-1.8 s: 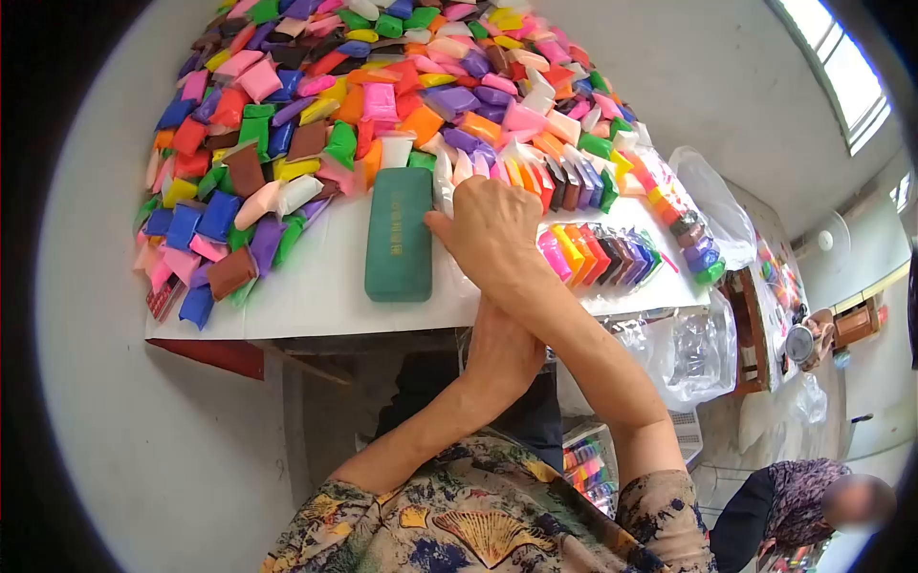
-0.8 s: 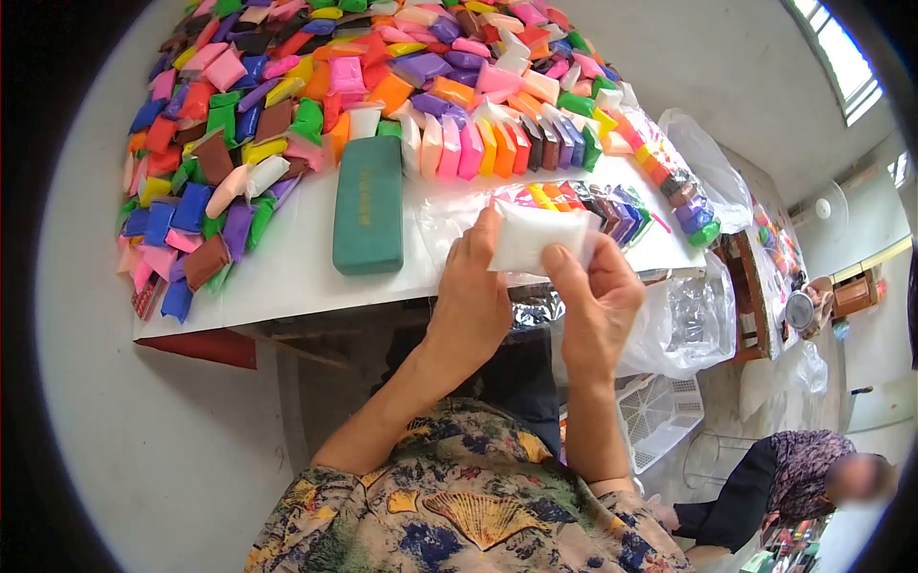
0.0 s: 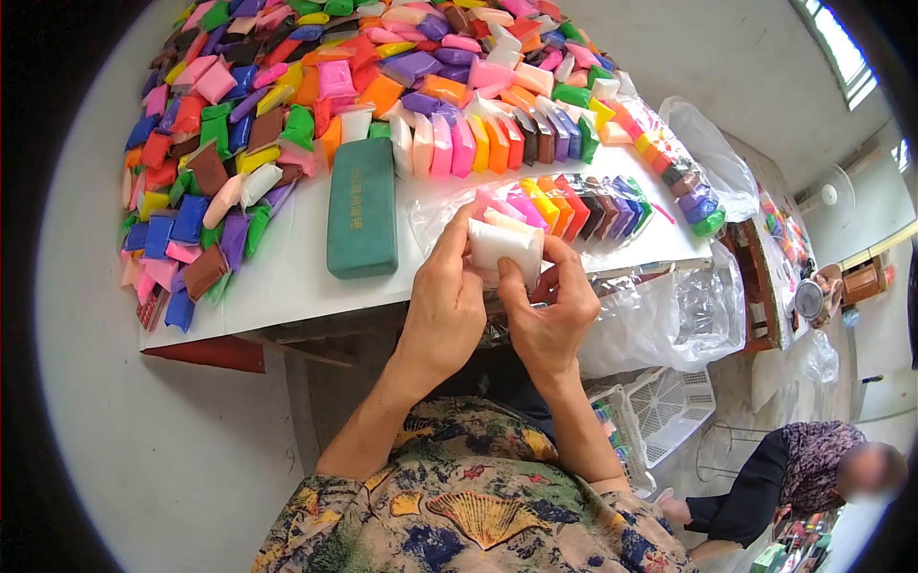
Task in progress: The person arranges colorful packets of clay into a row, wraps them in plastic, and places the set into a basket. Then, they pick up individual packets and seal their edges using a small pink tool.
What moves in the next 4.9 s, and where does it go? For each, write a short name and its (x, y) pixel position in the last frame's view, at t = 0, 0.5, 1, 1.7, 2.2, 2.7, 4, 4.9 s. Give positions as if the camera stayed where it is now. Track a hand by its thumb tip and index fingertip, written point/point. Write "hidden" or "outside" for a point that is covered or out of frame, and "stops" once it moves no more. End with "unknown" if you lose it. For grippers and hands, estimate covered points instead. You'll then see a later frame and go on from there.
white clay packet: (503, 249) (484, 252) (460, 232) (449, 214) stops
clear plastic wrapping sheet: (610, 272) (610, 272) (579, 273) (564, 277) (495, 294) (491, 286) (530, 277) (522, 270)
left hand: (466, 268)/(476, 210) (465, 293)/(433, 237) (449, 305)/(446, 304) (449, 312)/(441, 313) (443, 306)/(423, 315) (445, 302)/(434, 308) (439, 293)/(428, 310) (566, 227)/(576, 149)
right hand: (505, 263)/(535, 236) (491, 266)/(524, 239) (463, 247)/(497, 247) (450, 237)/(467, 227) (520, 264)/(547, 262) (522, 246)/(543, 247) (605, 231)/(613, 232) (606, 225)/(597, 166)

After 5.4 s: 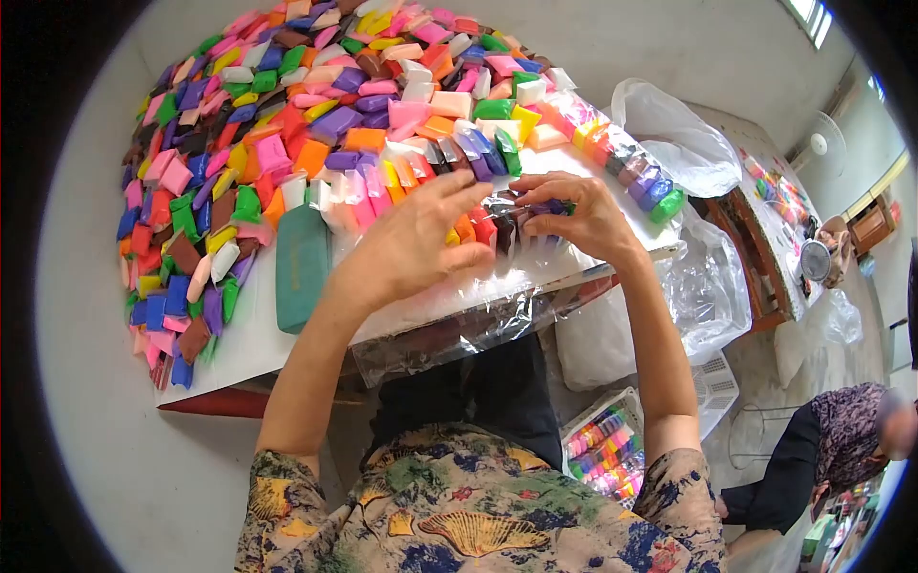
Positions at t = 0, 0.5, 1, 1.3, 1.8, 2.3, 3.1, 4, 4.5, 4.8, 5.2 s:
row of colorful clay packets: (479, 228) (489, 235) (489, 238) (492, 232) (495, 230) (493, 232) (478, 232) (468, 237) stops
clear plastic wrapping sheet: (466, 301) (475, 300) (476, 304) (478, 303) (482, 301) (475, 310) (485, 255) (481, 245) (475, 245) (469, 243) (467, 249)
left hand: (477, 244)/(487, 183) (487, 253)/(497, 202) (502, 249)/(497, 186) (498, 244)/(500, 192) (495, 241)/(502, 190) (496, 241)/(507, 191) (461, 235)/(463, 226) (450, 260)/(442, 247) (442, 229)/(433, 245) (441, 228)/(423, 238) (436, 235)/(413, 234)
right hand: (529, 230)/(519, 207) (529, 229)/(521, 212) (527, 230)/(524, 213) (531, 241)/(520, 195) (530, 237)/(523, 174) (540, 306)/(528, 283) (524, 265)/(527, 257) (517, 226)/(523, 227) (503, 212)/(525, 216) (500, 213)/(520, 216) (475, 223)/(523, 212)

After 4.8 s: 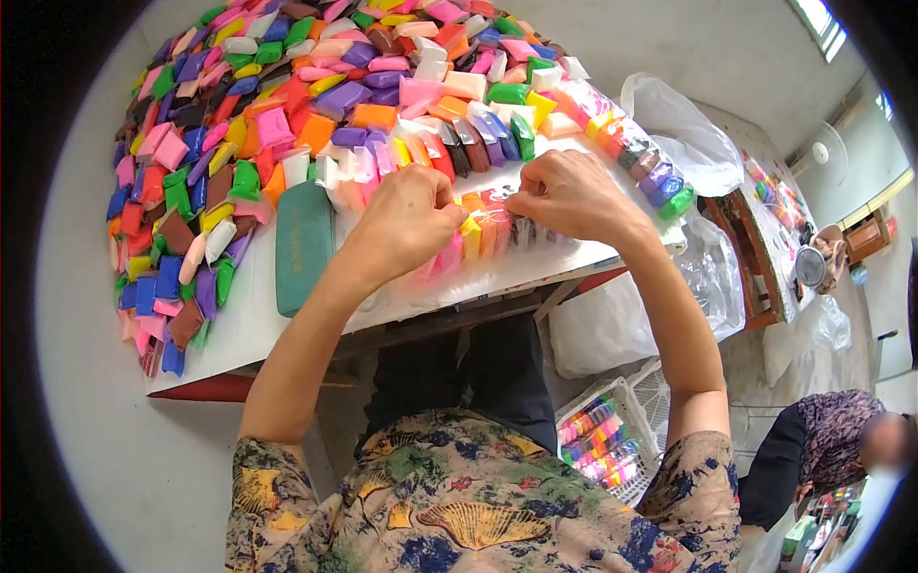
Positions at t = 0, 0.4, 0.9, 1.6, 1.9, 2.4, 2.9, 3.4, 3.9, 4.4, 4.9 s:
right hand: (519, 200)/(537, 204) (492, 209)/(539, 200) (500, 202)/(525, 194) (565, 237)/(569, 198) (580, 221)/(579, 207) (585, 197)/(582, 204) (564, 201)/(581, 205) (565, 208)/(590, 204) (577, 190)/(586, 181) (546, 201)/(564, 169) (609, 226)/(622, 209)

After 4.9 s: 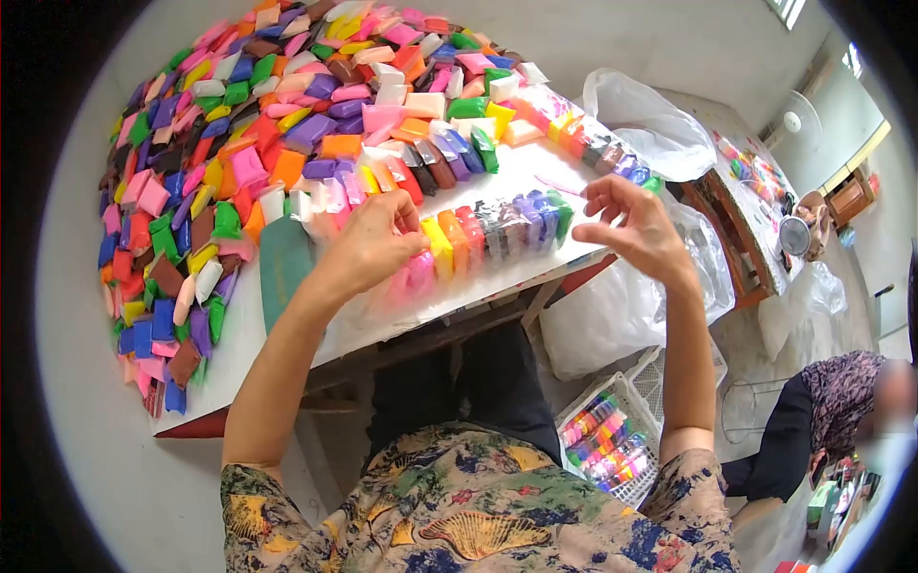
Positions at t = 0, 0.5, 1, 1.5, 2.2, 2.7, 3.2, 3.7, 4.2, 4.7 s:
right hand: (573, 225)/(585, 207) (583, 221)/(586, 221) (574, 219)/(571, 209) (573, 227)/(572, 215) (570, 215)/(558, 207) (570, 200)/(560, 217) (566, 190)/(566, 209) (562, 187)/(562, 198) (564, 193)/(570, 202) (577, 191)/(577, 195)

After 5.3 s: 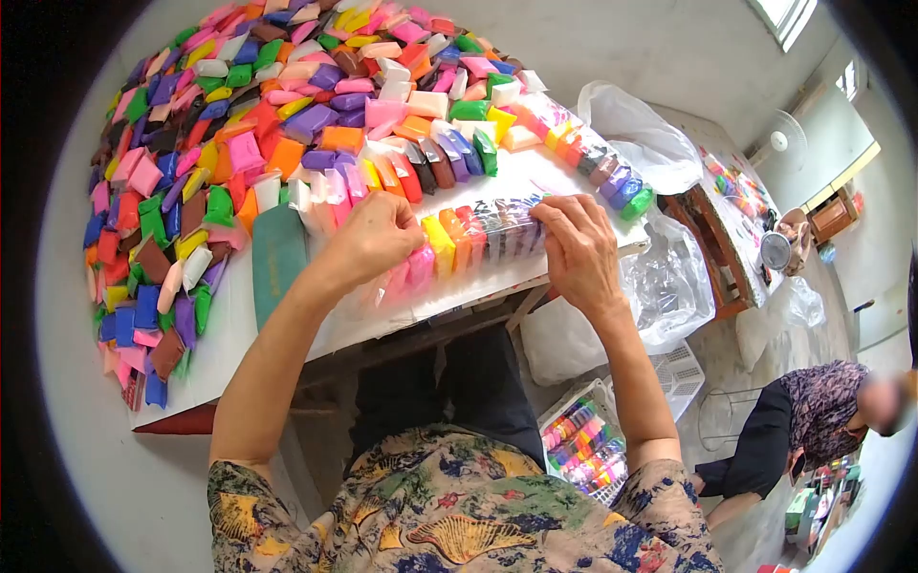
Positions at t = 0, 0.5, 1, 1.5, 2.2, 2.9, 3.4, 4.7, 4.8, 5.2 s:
white clay packet: hidden hidden hidden hidden (379, 290) (382, 276) (392, 267) (404, 255) stops
row of colorful clay packets: (456, 239) (456, 239) (459, 239) (484, 240) (464, 256) (457, 250) (460, 249) (466, 240) stops
clear plastic wrapping sheet: (460, 244) (461, 246) (463, 243) (480, 244) (453, 264) (442, 260) (442, 256) (448, 249) stops
left hand: (414, 238)/(403, 240) (418, 239)/(407, 239) (420, 239)/(407, 240) (444, 237)/(431, 239) (454, 224)/(442, 234) (405, 333)/(362, 263) (417, 300)/(373, 257) (390, 249)/(392, 272) (386, 244)/(391, 278) (376, 237)/(380, 287)
right hand: (549, 234)/(541, 211) (612, 209)/(602, 192) (556, 224)/(550, 204) (529, 234)/(515, 219) (476, 223)/(467, 217) (457, 241)/(450, 225) (466, 238)/(451, 223) (455, 223)/(459, 208) (458, 218)/(467, 206) (461, 233)/(464, 226)

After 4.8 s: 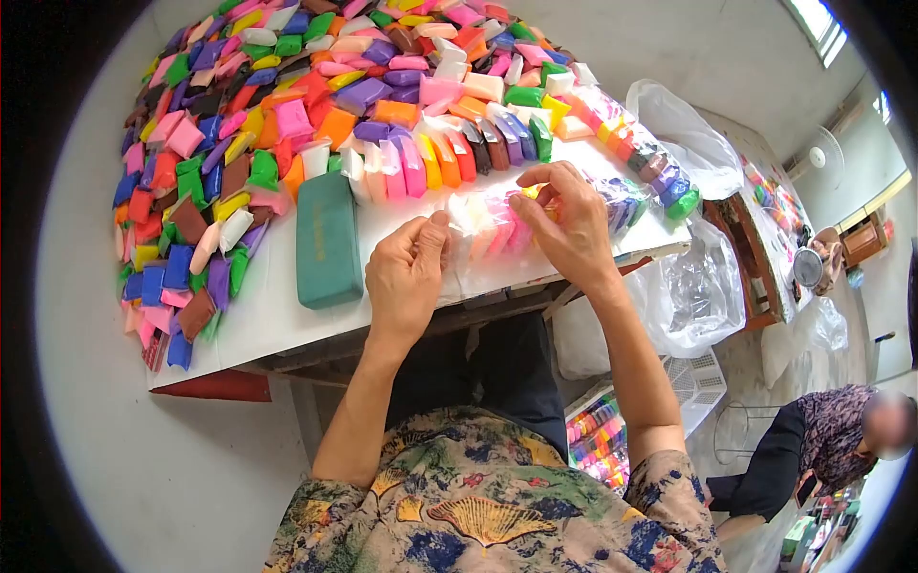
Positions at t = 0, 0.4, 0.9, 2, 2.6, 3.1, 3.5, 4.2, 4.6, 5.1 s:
row of colorful clay packets: (522, 222) (519, 222) (531, 224) (594, 220) (583, 220) (552, 226) (568, 222) (547, 219) (559, 232) (570, 232)
clear plastic wrapping sheet: (505, 229) (503, 229) (510, 227) (596, 219) (586, 221) (523, 237) (569, 225) (539, 226) (549, 240) (536, 245)
left hand: (443, 217)/(443, 253) (430, 211)/(430, 261) (476, 242)/(468, 210) (500, 252)/(491, 219) (487, 254)/(490, 216) (479, 258)/(468, 230) (480, 260)/(483, 225) (440, 244)/(441, 220) (464, 253)/(461, 233) (515, 253)/(519, 224)
right hand: (516, 198)/(525, 187) (518, 213)/(521, 207) (511, 230)/(516, 218) (508, 243)/(521, 236) (470, 252)/(485, 244) (528, 233)/(545, 225) (448, 254)/(468, 244) (581, 215)/(590, 215) (575, 216)/(589, 213) (544, 237)/(553, 235)

